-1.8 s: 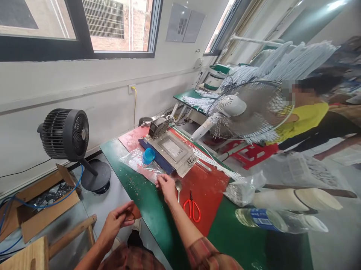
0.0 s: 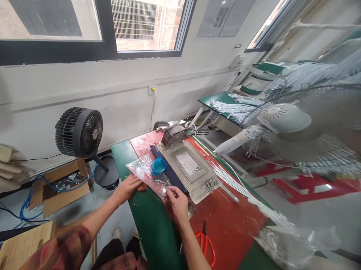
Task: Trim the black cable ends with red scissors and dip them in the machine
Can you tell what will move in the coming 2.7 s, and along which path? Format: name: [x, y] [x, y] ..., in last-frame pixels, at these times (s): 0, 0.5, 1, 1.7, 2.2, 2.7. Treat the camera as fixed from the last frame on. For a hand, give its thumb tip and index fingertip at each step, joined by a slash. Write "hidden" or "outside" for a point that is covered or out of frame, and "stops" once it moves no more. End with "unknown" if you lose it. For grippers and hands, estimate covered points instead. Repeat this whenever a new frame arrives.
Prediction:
brown cloth rag: [141, 187] [150, 219] [126, 167] [120, 143] [124, 151] [128, 159]
left hand: [136, 186]/[143, 182] [132, 212]/[140, 212] [122, 182]/[130, 180] [123, 144]/[126, 142] [130, 134]/[133, 131] [132, 158]/[130, 159]
right hand: [166, 188]/[166, 189] [167, 187]/[167, 189] [163, 184]/[165, 188] [161, 187]/[162, 191] [157, 193]/[156, 194] [153, 205]/[155, 200]

